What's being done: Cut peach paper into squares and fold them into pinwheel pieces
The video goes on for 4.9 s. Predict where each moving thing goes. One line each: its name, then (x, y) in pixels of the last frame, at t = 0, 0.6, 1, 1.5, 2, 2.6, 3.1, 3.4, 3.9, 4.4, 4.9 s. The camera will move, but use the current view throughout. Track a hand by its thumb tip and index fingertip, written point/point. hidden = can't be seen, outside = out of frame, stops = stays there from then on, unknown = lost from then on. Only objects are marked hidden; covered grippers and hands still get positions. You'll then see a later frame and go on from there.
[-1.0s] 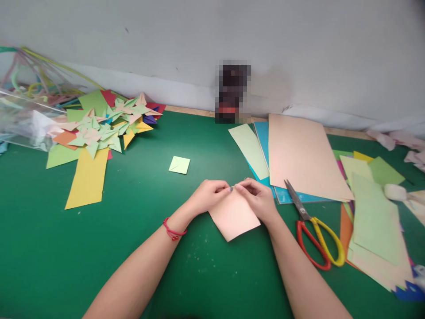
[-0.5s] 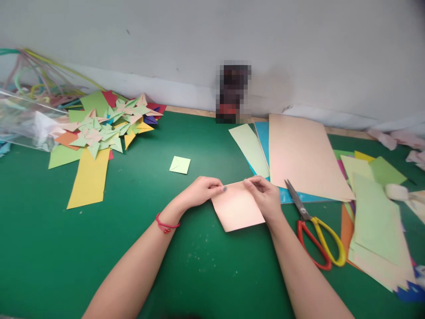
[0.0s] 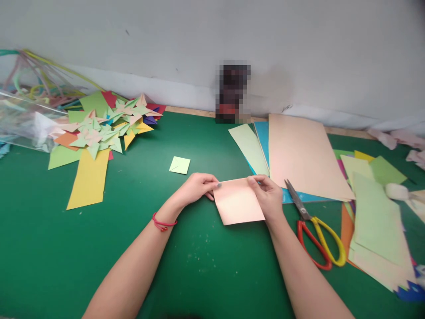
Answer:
small creased peach paper: (239, 201) (242, 199) (242, 199) (243, 198) (242, 198) (242, 196) (242, 194) (241, 194) (241, 190) (243, 187) (244, 186)
left hand: (221, 185)/(220, 189) (225, 181)/(219, 193) (229, 184)/(228, 194) (230, 188)/(230, 196) (231, 189)/(223, 199) (233, 193)/(232, 196) (232, 189)/(230, 197) (231, 190)/(225, 200) (230, 187)/(227, 195) (229, 181)/(220, 193) (230, 181)/(219, 195)
right hand: (249, 179)/(249, 181) (253, 177)/(253, 180) (254, 177)/(253, 180) (255, 177)/(254, 180) (255, 176)/(254, 179) (258, 176)/(256, 178) (260, 175)/(258, 178) (260, 175)/(258, 178) (263, 175)/(261, 177) (265, 174)/(264, 176) (267, 173)/(266, 176)

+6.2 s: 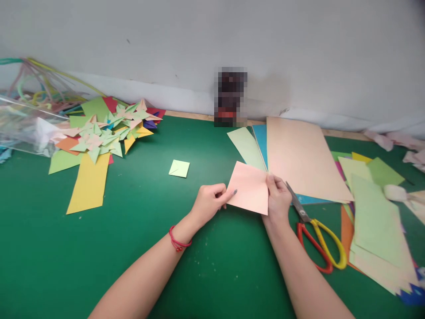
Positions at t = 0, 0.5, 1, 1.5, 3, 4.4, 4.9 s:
small creased peach paper: (248, 188) (249, 190) (238, 200) (238, 200) (235, 200) stops
left hand: (234, 191)/(221, 204) (237, 197)/(229, 207) (232, 189)/(232, 186) (225, 180)/(217, 190) (220, 177)/(218, 185) (228, 186)/(229, 185) (229, 188)/(228, 189)
right hand: (269, 175)/(267, 178) (266, 176)/(265, 178) (253, 179)/(253, 182) (253, 179)/(253, 182) (252, 180)/(251, 181) (253, 180)/(253, 182) (249, 181)/(249, 184)

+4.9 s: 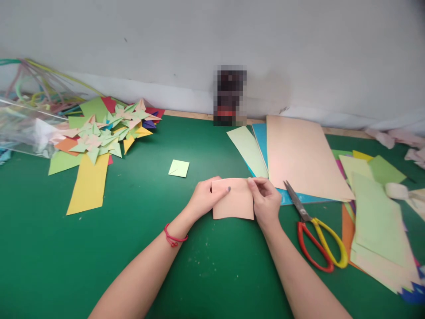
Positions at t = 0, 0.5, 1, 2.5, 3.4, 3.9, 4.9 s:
small creased peach paper: (233, 198) (240, 195) (243, 191) (239, 194) stops
left hand: (229, 188)/(228, 189) (230, 192)/(224, 200) (231, 197)/(229, 201) (227, 182)/(230, 193) (224, 180)/(227, 189) stops
right hand: (249, 181)/(249, 183) (258, 178)/(258, 180) (264, 176)/(263, 179) (260, 177)/(258, 179) stops

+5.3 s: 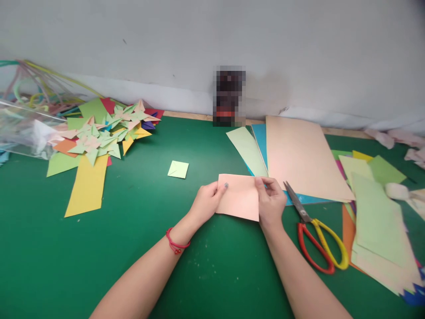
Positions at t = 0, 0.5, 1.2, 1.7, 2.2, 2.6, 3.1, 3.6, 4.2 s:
small creased peach paper: (238, 197) (239, 197) (241, 197) (245, 194) (246, 193) (247, 190) (247, 189) (245, 187) (233, 212)
left hand: (227, 185)/(218, 198) (227, 186)/(217, 199) (231, 189)/(226, 202) (234, 194)/(228, 205) (235, 199)/(226, 207) (232, 196)/(225, 206) (233, 196)/(230, 206) (229, 192)/(225, 202) (220, 194)/(211, 199)
right hand: (257, 179)/(257, 181) (257, 179)/(257, 181) (258, 179)/(257, 181) (263, 177)/(262, 179) (264, 177)/(263, 179) (267, 177)/(266, 179) (268, 176)/(267, 178) (271, 177)/(264, 180) (261, 180)/(251, 179)

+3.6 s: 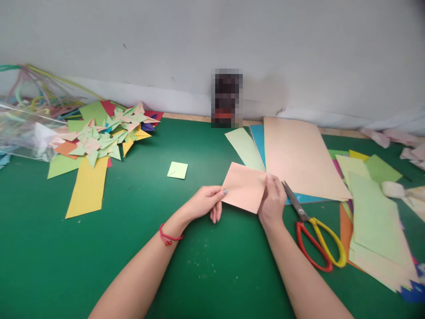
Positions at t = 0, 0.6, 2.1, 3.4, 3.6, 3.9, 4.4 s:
small creased peach paper: (244, 187) (232, 212) (228, 182) (238, 172) (243, 170) stops
left hand: (228, 192)/(224, 202) (219, 194)/(211, 199) (211, 173)/(204, 182) (210, 175)/(211, 168) (222, 185)/(221, 176) (229, 195)/(228, 188) (224, 184)/(226, 198)
right hand: (269, 177)/(262, 179) (259, 180)/(250, 179) (252, 184)/(246, 172) (241, 185)/(244, 196) (245, 182)/(246, 193) (242, 184)/(242, 193) (246, 183)/(241, 188)

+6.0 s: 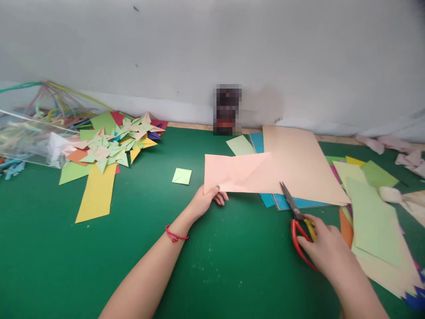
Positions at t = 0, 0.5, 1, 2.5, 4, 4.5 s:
small creased peach paper: (239, 174) (235, 171) (237, 170) (243, 179) (241, 159) (222, 146)
red and yellow handled scissors: (303, 224) (270, 207) (267, 200) (268, 199) (264, 206) (258, 208)
left hand: (223, 185)/(228, 198) (222, 184)/(226, 197) (221, 184)/(226, 196) (225, 186)/(231, 195) (210, 167)/(207, 180) (195, 156)/(197, 166)
right hand: (302, 230)/(304, 214) (260, 207)/(267, 193) (260, 193)/(260, 192) (250, 195)/(256, 196) (254, 206)/(253, 200) (261, 221)/(245, 200)

